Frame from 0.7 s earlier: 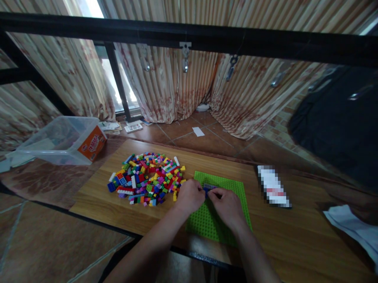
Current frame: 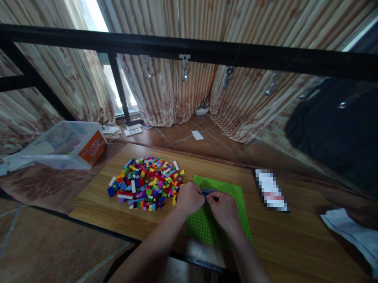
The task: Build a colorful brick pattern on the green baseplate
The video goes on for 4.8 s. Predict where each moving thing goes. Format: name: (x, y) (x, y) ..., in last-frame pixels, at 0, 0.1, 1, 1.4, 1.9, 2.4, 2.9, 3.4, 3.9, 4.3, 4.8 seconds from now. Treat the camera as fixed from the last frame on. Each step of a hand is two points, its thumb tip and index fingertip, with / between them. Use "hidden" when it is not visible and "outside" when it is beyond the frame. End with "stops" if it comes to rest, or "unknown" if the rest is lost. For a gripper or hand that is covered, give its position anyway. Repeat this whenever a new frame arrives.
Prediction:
left hand: (199, 197)/(202, 197) (200, 197)/(202, 198) (200, 191)/(201, 197) (199, 192)/(201, 195) (200, 191)/(201, 196) (199, 199)/(200, 205) (200, 199)/(202, 205) (199, 200)/(202, 203) (198, 189)/(201, 194) (146, 167)/(149, 170) (120, 198)/(128, 193)
right hand: (209, 195)/(205, 200) (210, 195)/(206, 199) (210, 193)/(207, 198) (210, 193)/(206, 200) (210, 193)/(206, 199) (210, 200)/(207, 206) (209, 199)/(206, 206) (209, 198)/(206, 205) (207, 198)/(207, 203) (207, 197)/(209, 203) (218, 197)/(219, 202)

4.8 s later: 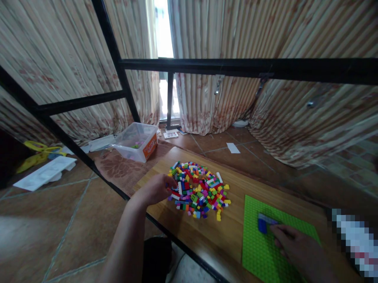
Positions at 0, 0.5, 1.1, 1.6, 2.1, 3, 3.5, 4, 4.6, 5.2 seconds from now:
dark green square brick: hidden hidden (226, 192) (254, 209) (258, 208) (265, 213) (261, 213) (257, 212) (256, 211) (249, 225)
red and white brick stack: (174, 192) (176, 189) (220, 186) (248, 214) (244, 209) (194, 173) hidden hidden hidden hidden
orange and blue brick piece: (170, 180) (170, 180) (170, 180) (170, 180) (170, 180) (170, 180) (170, 180) (170, 180) (169, 182) (223, 205)
left hand: (171, 193)/(176, 191) (174, 197)/(176, 196) (228, 188)/(225, 186) (261, 206)/(256, 203) (246, 198)/(246, 201) (200, 174)/(199, 170) (163, 179)/(166, 171) (165, 185)/(171, 175) (171, 189)/(171, 184) (224, 208)/(222, 200)
right hand: (271, 226)/(269, 233) (270, 225)/(269, 232) (263, 207)/(258, 215) (251, 215)/(248, 204) (256, 212)/(253, 205) (265, 214)/(264, 208) (262, 213)/(260, 205) (258, 211)/(256, 205) (256, 212)/(255, 205) (254, 207)/(238, 208)

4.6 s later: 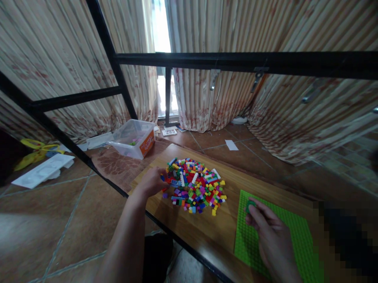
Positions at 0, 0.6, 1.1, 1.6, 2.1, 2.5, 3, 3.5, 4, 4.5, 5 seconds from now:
dark green square brick: (250, 206) (242, 219) hidden hidden hidden (248, 212) (248, 213) (249, 213) stops
orange and blue brick piece: (165, 178) (216, 200) (241, 205) (241, 203) (225, 196) (228, 194) (232, 195) (230, 195) (226, 193) (234, 197) (226, 197)
long white brick: hidden (215, 209) (235, 216) (241, 211) (226, 196) (228, 194) (234, 195) (230, 193) (224, 202) (217, 210) (211, 219)
light blue narrow brick: hidden (222, 206) (241, 213) (241, 212) (238, 208) (236, 205) (234, 202) (236, 198) (235, 202) (233, 206) (231, 208)
left hand: (167, 185)/(168, 181) (217, 202)/(216, 195) (244, 197)/(242, 198) (247, 199)/(244, 205) (227, 186)/(229, 189) (232, 185)/(231, 188) (238, 192)/(239, 199) (235, 189)/(235, 196) (228, 183)/(227, 189) (240, 195)/(237, 204) (232, 189)/(230, 196)
right hand: (250, 206)/(250, 200) (247, 202)/(232, 203) (246, 202)/(240, 200) (249, 200)/(242, 201) (226, 207)/(221, 200) (236, 199)/(233, 194) (236, 201)/(231, 194) (240, 199)/(230, 196) (224, 205)/(218, 205) (237, 201)/(231, 197) (238, 202)/(232, 201)

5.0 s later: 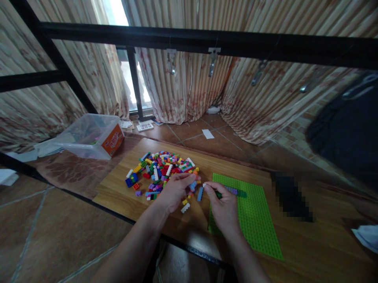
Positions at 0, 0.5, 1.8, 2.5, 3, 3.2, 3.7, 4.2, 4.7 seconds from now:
orange and blue brick piece: (193, 184) (177, 196) hidden hidden hidden (181, 181) stops
light blue narrow brick: (200, 193) (192, 195) (192, 195) (192, 195) (192, 195) (192, 195) hidden hidden hidden
green brick from striped stack: (185, 166) (185, 166) (185, 166) (183, 163) (203, 171) (204, 178) (206, 189) (208, 187) (210, 186)
small white brick: hidden hidden hidden hidden (202, 174) (206, 180) hidden hidden hidden
light blue long brick: hidden hidden hidden hidden (206, 176) (209, 181) (210, 190) hidden hidden
left hand: (199, 175)/(199, 182) (181, 180)/(181, 183) (186, 169)/(184, 161) (179, 167)/(184, 162) (204, 176)/(201, 168) (207, 181)/(203, 175) (208, 178)/(208, 185) (208, 180)/(209, 188) (203, 177)/(205, 186)
right hand: (207, 186)/(203, 186) (196, 194)/(190, 188) (212, 188)/(207, 187) (211, 188)/(206, 187) (212, 181)/(206, 184) (213, 180)/(208, 185) stops

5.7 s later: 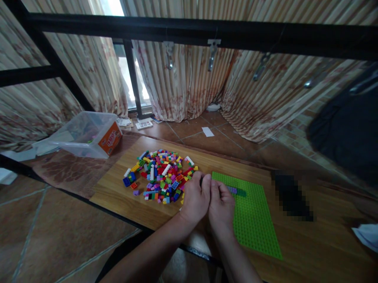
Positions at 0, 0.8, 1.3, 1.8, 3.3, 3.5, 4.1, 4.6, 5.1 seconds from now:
dark green square brick: hidden hidden hidden (194, 178) hidden hidden (196, 185) (191, 187) (232, 190)
green brick from striped stack: (201, 182) (194, 176) (184, 174) (175, 173) (186, 172) (186, 172) hidden hidden hidden
small white brick: hidden hidden hidden (173, 167) (190, 171) (190, 171) (186, 174) (177, 178) hidden
light blue long brick: hidden (198, 179) (179, 175) hidden hidden hidden hidden hidden hidden
left hand: (209, 176)/(208, 186) (196, 166)/(195, 177) (178, 163)/(176, 174) (176, 162)/(180, 160) (190, 165)/(189, 172) (191, 166)/(190, 172) (173, 170)/(174, 175) (167, 168)/(171, 173) (193, 170)/(197, 174)
right hand: (213, 181)/(206, 186) (200, 173)/(197, 178) (181, 168)/(179, 169) (184, 169)/(182, 168) (187, 175)/(186, 177) (186, 176)/(188, 179) (187, 179)/(185, 177) (180, 180)/(179, 180) (232, 176)/(228, 175)

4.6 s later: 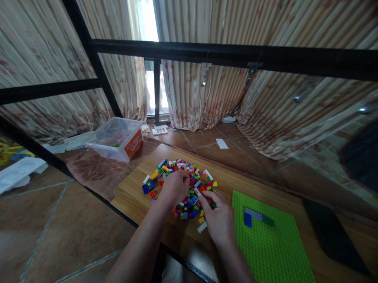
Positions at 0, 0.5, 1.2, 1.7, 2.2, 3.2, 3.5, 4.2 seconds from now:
dark green square brick: (213, 204) (260, 216) (295, 222) (267, 236) (267, 236) hidden hidden hidden
green brick from striped stack: hidden hidden (244, 214) (244, 215) (242, 216) (248, 224) (249, 227) (249, 228)
left hand: (187, 179)/(191, 185) (216, 187)/(220, 191) (246, 213)/(251, 213) (244, 220)/(249, 214) (239, 219)/(245, 213) (241, 223)/(246, 211) (241, 223)/(245, 211) (240, 223)/(244, 214)
right hand: (202, 195)/(199, 194) (261, 199)/(254, 197) (301, 220)/(296, 208) (265, 233)/(258, 219) (261, 231)/(258, 221) (258, 233)/(250, 232) (258, 231)/(250, 233) (257, 230)/(250, 234)

